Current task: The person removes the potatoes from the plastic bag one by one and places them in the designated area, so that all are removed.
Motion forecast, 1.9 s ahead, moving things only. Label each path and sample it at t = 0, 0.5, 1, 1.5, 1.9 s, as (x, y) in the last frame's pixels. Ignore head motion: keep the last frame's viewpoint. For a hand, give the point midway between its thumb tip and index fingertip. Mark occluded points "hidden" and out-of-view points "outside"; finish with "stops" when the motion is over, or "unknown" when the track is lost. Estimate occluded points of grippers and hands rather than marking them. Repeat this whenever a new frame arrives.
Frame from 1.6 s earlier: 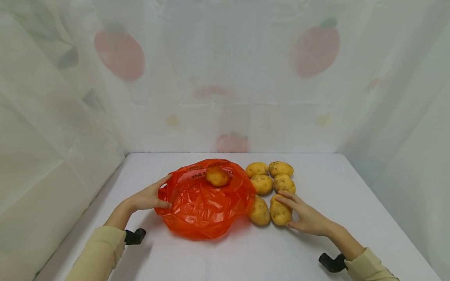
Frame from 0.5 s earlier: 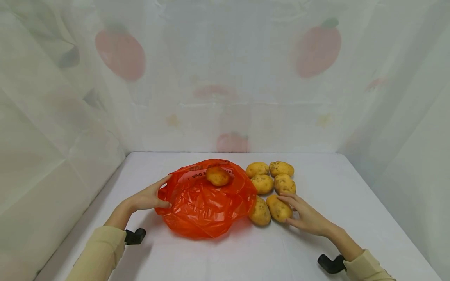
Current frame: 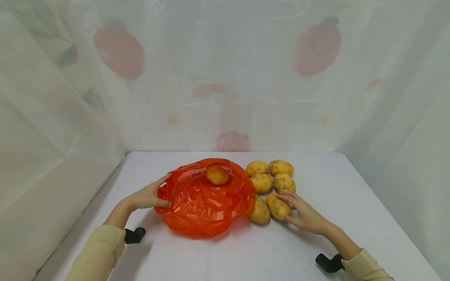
right hand: (275, 208) (276, 205) (269, 197) (254, 187) (238, 172)

